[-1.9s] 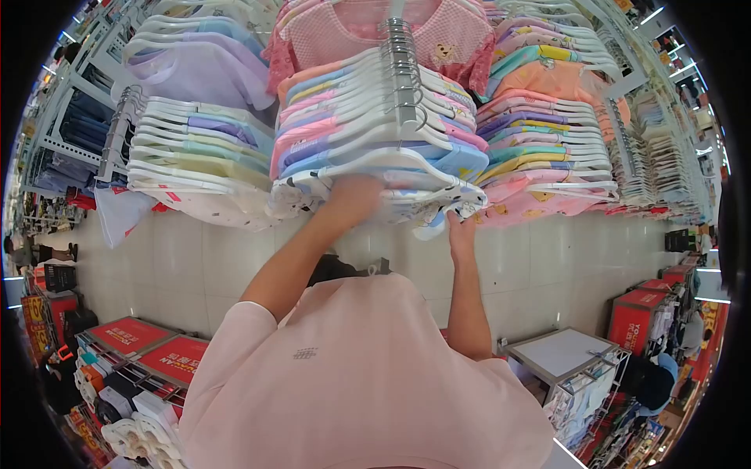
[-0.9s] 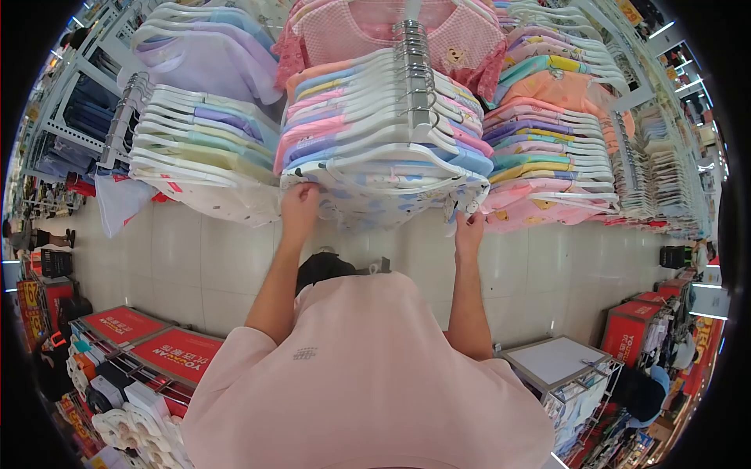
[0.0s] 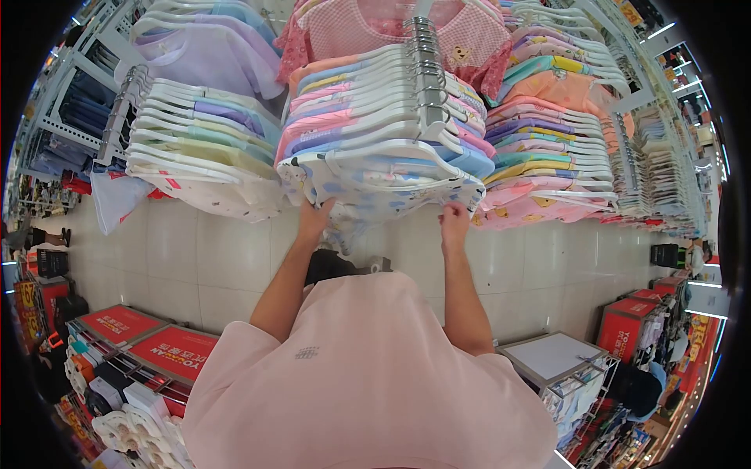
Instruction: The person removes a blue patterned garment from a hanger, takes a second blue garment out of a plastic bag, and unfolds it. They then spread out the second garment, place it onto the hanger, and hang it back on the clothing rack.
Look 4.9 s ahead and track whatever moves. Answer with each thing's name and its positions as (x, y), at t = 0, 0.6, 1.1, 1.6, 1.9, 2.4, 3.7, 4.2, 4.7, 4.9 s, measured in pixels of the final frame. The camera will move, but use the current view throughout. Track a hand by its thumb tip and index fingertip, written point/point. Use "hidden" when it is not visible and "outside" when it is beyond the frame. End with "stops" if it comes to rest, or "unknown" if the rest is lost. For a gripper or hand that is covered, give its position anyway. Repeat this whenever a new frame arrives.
white shirt with blue cartoon print: (378, 193) (387, 194) (388, 191) (382, 203) (379, 210) (378, 216) (374, 209) (375, 208) stops
white plastic hanger: (401, 148) (402, 150) (406, 149) (414, 157) (419, 159) (419, 157) (402, 149) (402, 151) stops
left hand: (332, 200)/(321, 191) (319, 171)/(311, 158) (318, 173)/(312, 165) (306, 180)/(329, 179) (325, 203)/(350, 208) (338, 207)/(358, 209) (328, 202)/(341, 198) (332, 207)/(342, 202) (335, 208)/(341, 202) (341, 208)/(345, 202)
right hand: (446, 207)/(448, 204) (463, 184)/(468, 173) (467, 178)/(469, 169) (468, 180)/(476, 171) (476, 181)/(484, 164) (420, 218)/(424, 200) (423, 224)/(427, 209) (415, 227)/(420, 211) (418, 224)/(422, 209) (420, 223)/(423, 209)

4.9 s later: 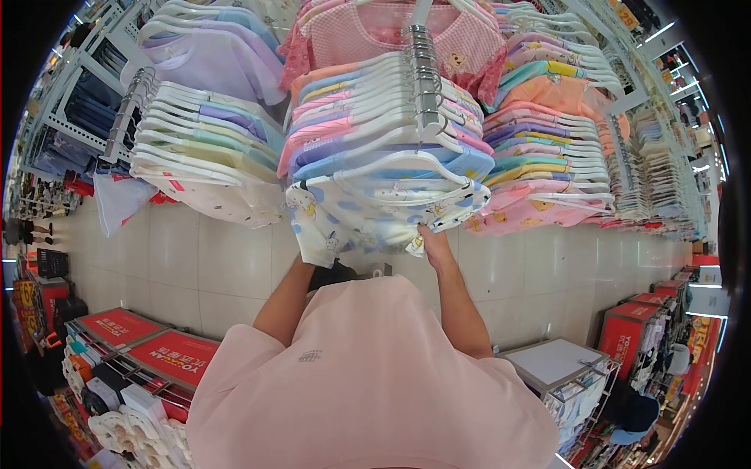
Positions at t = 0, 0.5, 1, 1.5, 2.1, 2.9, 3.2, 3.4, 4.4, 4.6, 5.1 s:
white shirt with blue cartoon print: (380, 213) (387, 209) (385, 209) (383, 207) (382, 213) (382, 213) (381, 202) (387, 196) stops
left hand: (342, 212)/(345, 206) (359, 225)/(355, 213) (360, 226)/(362, 225) (356, 225)/(362, 228) (358, 232)/(363, 234) (335, 221)/(329, 215) (281, 204)/(267, 200) (321, 179)/(312, 165) (313, 224)/(302, 220) (341, 262)/(333, 252) (342, 284)/(340, 270)
right hand: (419, 227)/(422, 214) (416, 231)/(419, 218) (418, 238)/(423, 222) (420, 228)/(423, 214) (414, 241)/(415, 227) (445, 230)/(451, 219) (489, 214)/(497, 208) (473, 186)/(484, 172) (456, 222)/(462, 211) (420, 268)/(422, 255) (384, 302)/(386, 288)

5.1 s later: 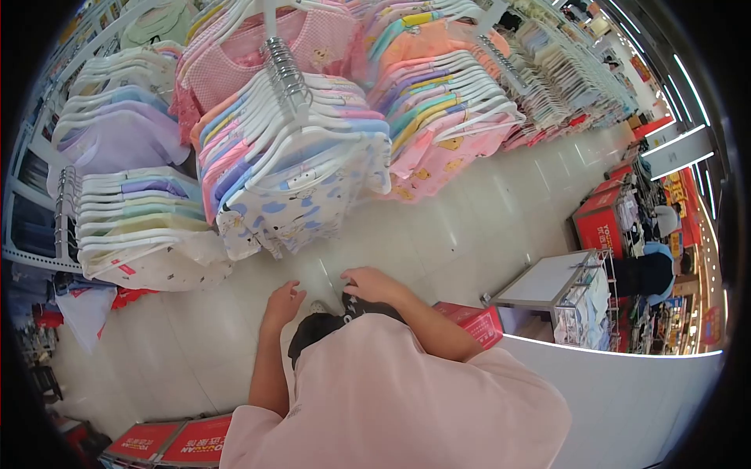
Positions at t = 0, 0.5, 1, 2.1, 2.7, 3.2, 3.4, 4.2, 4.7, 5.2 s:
left hand: (304, 294)/(297, 283) (344, 255)/(339, 248) (338, 263)/(339, 277) (163, 364)/(169, 364) (95, 334)/(98, 332) (82, 333)/(82, 328) (72, 343)/(68, 339) (77, 337)/(80, 338) (77, 341)/(81, 342) (68, 345)/(73, 346)
right hand: (347, 291)/(344, 279) (384, 271)/(383, 265) (370, 229)/(374, 227) (147, 325)/(151, 325) (88, 314)/(90, 315) (86, 305)/(88, 302) (78, 323)/(80, 319) (76, 343)/(75, 335) (79, 322)/(84, 311) (98, 309)/(96, 304)

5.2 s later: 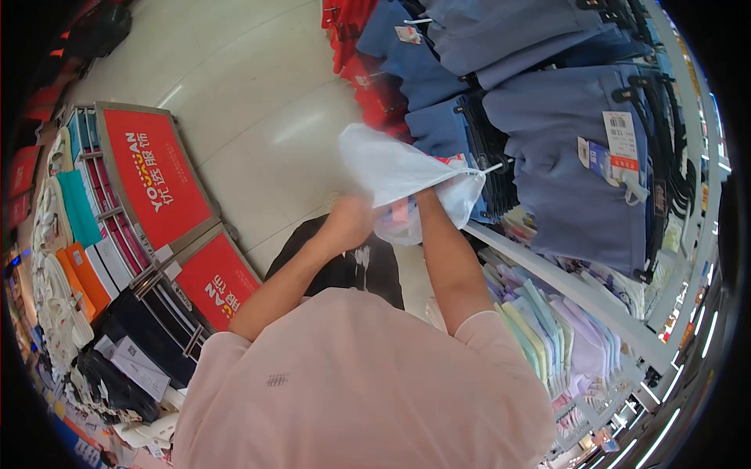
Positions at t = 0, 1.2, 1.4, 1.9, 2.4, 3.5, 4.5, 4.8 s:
white plastic bag: (405, 178) (415, 184) (416, 182) (385, 154) (406, 155) stops
light blue patterned top: hidden hidden hidden (446, 211) (461, 246) (463, 346) (486, 366) (490, 361)
light blue patterned shorts: hidden hidden hidden (422, 212) (419, 276) (438, 397) (458, 399) (463, 394)
left hand: (380, 207)/(374, 211) (381, 193)/(377, 198) (373, 179)/(368, 186) (375, 154)/(371, 163) (381, 205)/(382, 184) (461, 391)/(469, 371) (477, 388)/(486, 368) (481, 390)/(484, 364)
right hand: (402, 165)/(406, 154) (388, 176)/(403, 159) (397, 186)/(407, 164) (477, 220)/(472, 210) (493, 245)/(491, 223) (464, 408)/(465, 398) (495, 419)/(504, 405) (503, 414)/(509, 395)

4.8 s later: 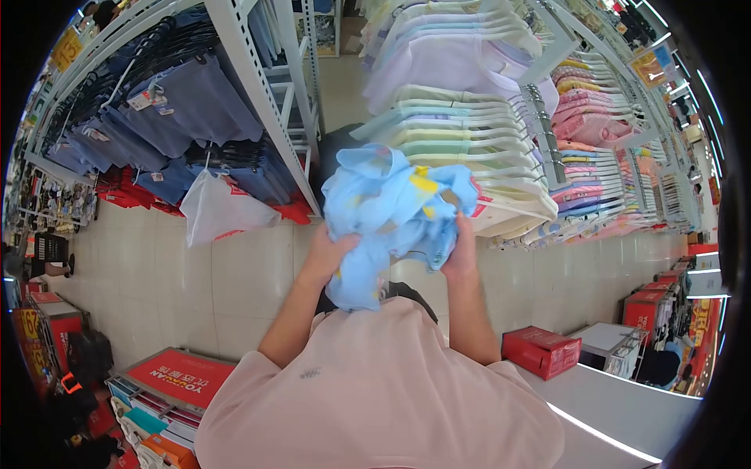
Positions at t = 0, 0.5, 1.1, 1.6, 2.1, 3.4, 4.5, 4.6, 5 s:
light blue patterned top: (411, 205) (472, 217) (566, 212) (507, 108) (513, 116) stops
light blue patterned shorts: (358, 260) (384, 223) (443, 220) (456, 236) (501, 253) (492, 243) (490, 247) (491, 247) (501, 246)
left hand: (358, 236)/(351, 218) (353, 210)/(353, 198) (433, 216)/(429, 206) (449, 240)/(449, 234) (508, 249)/(510, 242) (427, 235)/(414, 215) (464, 230)/(457, 221) (451, 229)/(443, 221) (451, 229)/(451, 222)
right hand: (453, 215)/(435, 195) (504, 212)/(500, 194) (597, 222)/(601, 207) (574, 148)/(580, 121) (501, 259)/(498, 235) (538, 243)/(528, 227) (526, 244)/(521, 236) (531, 239)/(527, 232) (543, 232)/(541, 225)

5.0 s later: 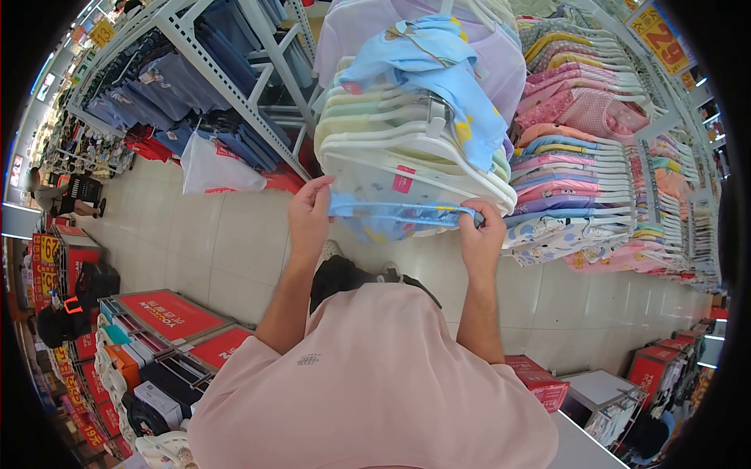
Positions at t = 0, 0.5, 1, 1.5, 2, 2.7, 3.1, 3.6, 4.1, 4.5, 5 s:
light blue patterned shorts: (393, 217) (411, 230) (407, 221) (405, 217) (418, 221) (403, 230) (419, 228) (410, 238) (419, 234) (427, 236) (413, 231)
left hand: (326, 185)/(334, 181) (380, 217)/(375, 198) (347, 208)/(359, 194) (335, 199)/(351, 186) (412, 230)/(417, 203) (386, 230)/(388, 218) (403, 246)/(398, 243) (402, 240)/(405, 235) (405, 251)/(409, 209) (417, 250)/(413, 228) (409, 241)/(393, 226)
right hand: (469, 214)/(467, 205) (452, 209)/(448, 197) (493, 206)/(491, 193) (474, 213)/(467, 203) (439, 212)/(435, 204) (444, 234)/(438, 218) (451, 211)/(448, 196) (407, 242)/(405, 221) (429, 235)/(420, 222) (443, 232)/(431, 221) (432, 235)/(432, 210)

